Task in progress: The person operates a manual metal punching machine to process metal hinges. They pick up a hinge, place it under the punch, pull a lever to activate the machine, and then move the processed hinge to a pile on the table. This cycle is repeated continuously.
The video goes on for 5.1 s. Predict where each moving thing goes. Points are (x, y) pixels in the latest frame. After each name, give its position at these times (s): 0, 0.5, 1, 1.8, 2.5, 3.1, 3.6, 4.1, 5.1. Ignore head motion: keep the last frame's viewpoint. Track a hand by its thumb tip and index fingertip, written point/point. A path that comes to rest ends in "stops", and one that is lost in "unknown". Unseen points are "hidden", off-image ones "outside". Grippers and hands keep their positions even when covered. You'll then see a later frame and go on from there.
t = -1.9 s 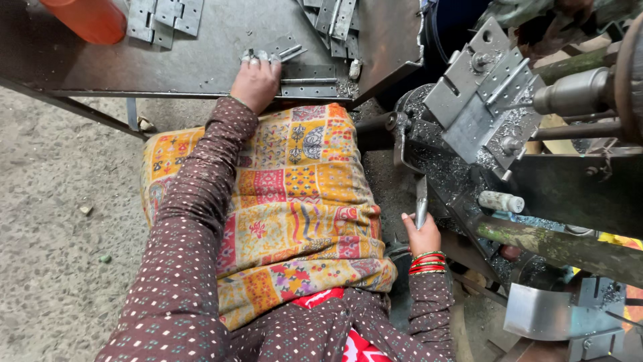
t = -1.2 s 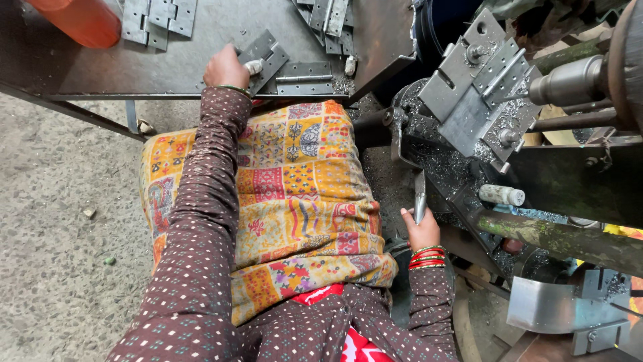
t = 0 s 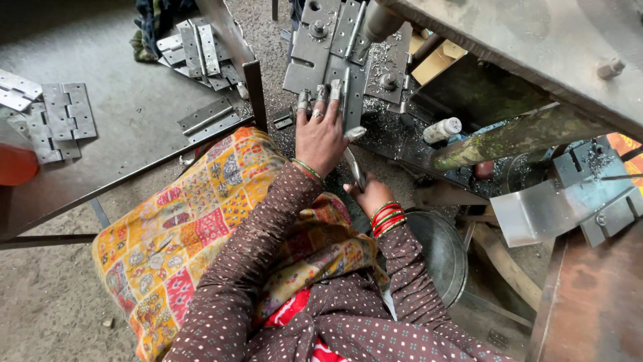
metal machine lever handle: (355, 168) (342, 174) (350, 173) (345, 176) (345, 174) (344, 175) (358, 165) (355, 163) (344, 178)
steel butt hinge: (354, 30) (353, 22) (357, 14) hidden hidden hidden hidden hidden hidden
steel butt hinge: (344, 93) (347, 71) (353, 57) (352, 60) (354, 40) (356, 28) (351, 107) (322, 70) (351, 77)
left hand: (345, 132)/(336, 105) (342, 96)/(339, 80) (341, 89)/(342, 76) (338, 90)/(339, 77) (346, 82)/(346, 78) (347, 60)/(344, 64) (344, 137)/(346, 120) (354, 81)/(353, 64) (343, 104)/(339, 92)
right hand: (345, 185)/(364, 180) (340, 186)/(353, 183) (346, 190)/(360, 188) (337, 188)/(352, 179) (337, 189)/(351, 188) (338, 187)/(352, 187) (366, 170)/(379, 164) (364, 173)/(376, 167) (337, 189)/(353, 182)

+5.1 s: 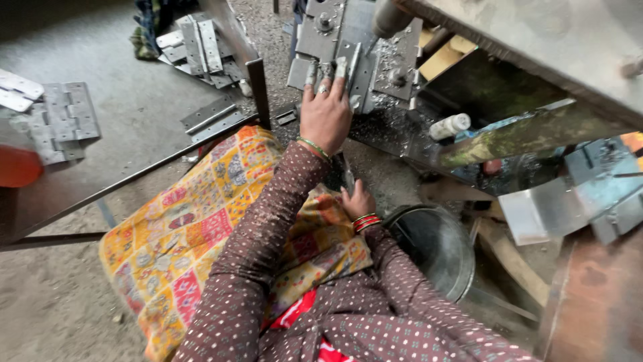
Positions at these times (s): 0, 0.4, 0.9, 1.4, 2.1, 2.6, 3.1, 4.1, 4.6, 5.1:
metal machine lever handle: (347, 175) (355, 163) (357, 165) (351, 169) (354, 167) (351, 173) (359, 164) (362, 161) stops
steel butt hinge: (352, 73) (349, 49) (352, 50) (356, 37) (352, 33) (358, 25) (357, 15) stops
steel butt hinge: (212, 120) (212, 120) (212, 120) (212, 120) (212, 120) (212, 120) (212, 109) hidden (142, 99) (247, 47)
left hand: (345, 101)/(340, 89) (347, 81)/(339, 67) (342, 83)/(341, 74) (349, 75)/(346, 68) (340, 68)/(350, 53) (343, 72)/(343, 74) (203, 109)/(201, 100) unknown
right hand: (341, 187)/(356, 179) (350, 187)/(365, 182) (353, 187)/(370, 182) (346, 186)/(364, 179) (347, 190)/(369, 180) (344, 186)/(358, 183) (351, 179)/(365, 176) stops

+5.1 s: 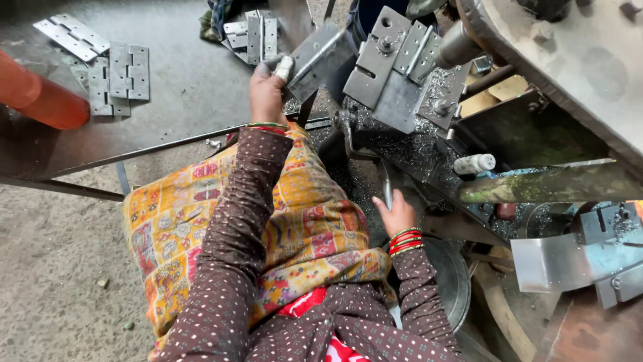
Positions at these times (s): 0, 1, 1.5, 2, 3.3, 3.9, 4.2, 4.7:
metal machine lever handle: (387, 182) (386, 185) (375, 192) (380, 191) (375, 191) (377, 191) (375, 192) (369, 196)
steel butt hinge: (320, 59) (401, 109) (412, 100) (413, 90) (418, 72) (417, 67) (418, 63) (421, 65)
left hand: (288, 67)/(287, 59) (388, 144)/(387, 113) (399, 129)/(395, 109) (392, 119)/(393, 104) (399, 102)/(398, 94) (397, 90)/(402, 88) (400, 86)/(399, 88) (399, 83)/(397, 85)
right hand: (375, 199)/(391, 201) (376, 201)/(399, 193) (366, 208)/(383, 204) (368, 212)/(385, 210) (365, 208)/(384, 202) (367, 209)/(384, 206) (364, 208)/(382, 205) (360, 205)/(374, 205)

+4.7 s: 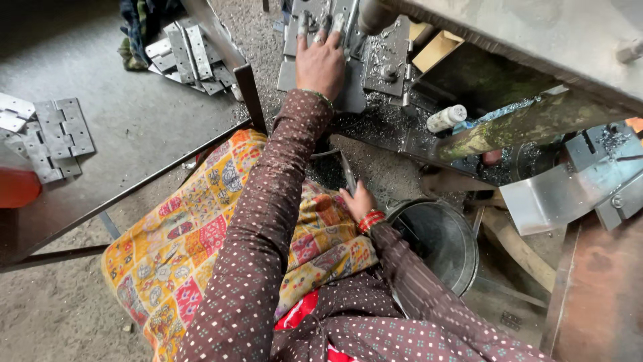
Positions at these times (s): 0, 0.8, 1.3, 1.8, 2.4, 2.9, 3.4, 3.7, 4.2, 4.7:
metal machine lever handle: (348, 174) (355, 158) (357, 156) (354, 158) (355, 159) (345, 171) (345, 172) (355, 164) (349, 172) (347, 173)
steel butt hinge: (350, 25) (351, 24) (345, 101) (305, 71) (344, 76) (337, 70) (344, 73) (342, 59) (341, 51) (347, 35)
left hand: (336, 51)/(336, 53) (339, 58)/(336, 70) (334, 122)/(336, 107) (344, 80)/(336, 59) (346, 100)/(334, 83) (338, 95)/(330, 83) (337, 100)/(331, 86) (339, 89)/(331, 76) (335, 84)/(333, 69) (340, 75)/(340, 65)
right hand: (341, 187)/(356, 181) (362, 172)/(378, 161) (364, 169)/(378, 157) (363, 170)/(375, 161) (359, 174)/(373, 162) (342, 189)/(361, 175) (337, 185)/(350, 178) (348, 188)/(362, 180) (344, 186)/(360, 179) (340, 187)/(356, 177)

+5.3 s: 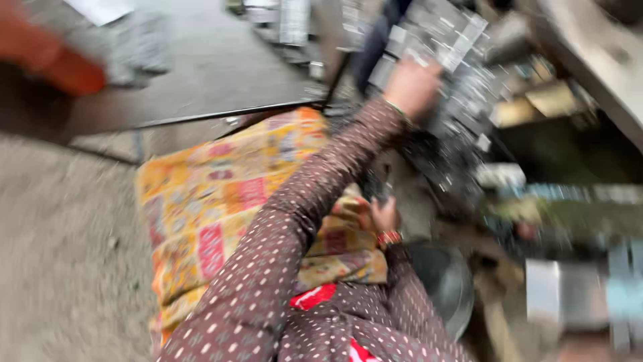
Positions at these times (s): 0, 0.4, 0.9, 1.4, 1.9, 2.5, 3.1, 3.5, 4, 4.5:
metal machine lever handle: (383, 186) (399, 183) (407, 187) (403, 179) (396, 176) (387, 175) (383, 174) (373, 178) (371, 175) (364, 179)
steel butt hinge: (460, 45) (443, 42) (443, 42) (443, 42) (443, 42) (443, 42) (440, 41) (436, 45) (439, 37) hidden
steel butt hinge: hidden hidden hidden hidden (196, 30) (406, 78) (417, 88) (415, 88) (418, 82) (415, 70)
small shiny steel hinge: (100, 8) hidden hidden hidden (212, 68) (226, 72) stops
left hand: (429, 84)/(427, 83) (209, 43)/(201, 25) unknown
right hand: (370, 196)/(383, 194) (383, 202)/(393, 206) (391, 202)/(401, 207) (387, 193)/(398, 199) (380, 191)/(395, 192) (376, 189)/(397, 188) (370, 192)/(390, 193) (365, 191)/(382, 190) (358, 189)/(372, 188) (359, 189)/(375, 186)

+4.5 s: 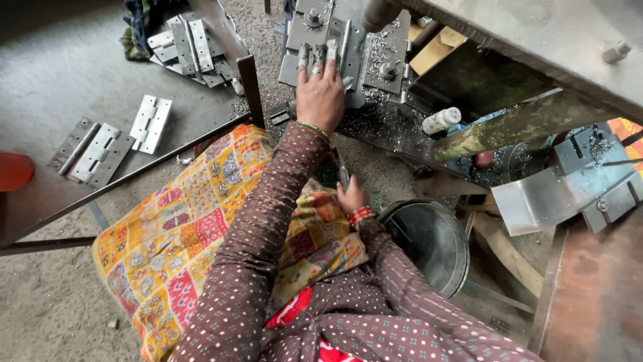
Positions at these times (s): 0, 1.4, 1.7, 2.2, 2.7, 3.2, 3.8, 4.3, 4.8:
metal machine lever handle: (341, 170) (345, 171) (354, 154) (357, 160) (356, 157) (352, 160) (352, 162) (352, 164) (348, 167)
steel butt hinge: (344, 50) (350, 23) (349, 45) (352, 90) (319, 61) (344, 64) (347, 46) (347, 46) (350, 34)
left hand: (338, 80)/(334, 70) (340, 57)/(340, 57) (342, 87)/(341, 86) (342, 99)/(341, 91) (323, 78)/(296, 47) (338, 91)/(334, 71) (337, 81)/(334, 67) (338, 80)/(334, 69) (344, 68)/(340, 58)
right hand: (339, 181)/(354, 172) (338, 185)/(354, 178) (364, 166)/(377, 158) (366, 163)/(378, 156) (363, 166)/(375, 157) (350, 178)/(366, 166) (346, 185)/(365, 173) (346, 187)/(365, 176) (343, 186)/(360, 178)

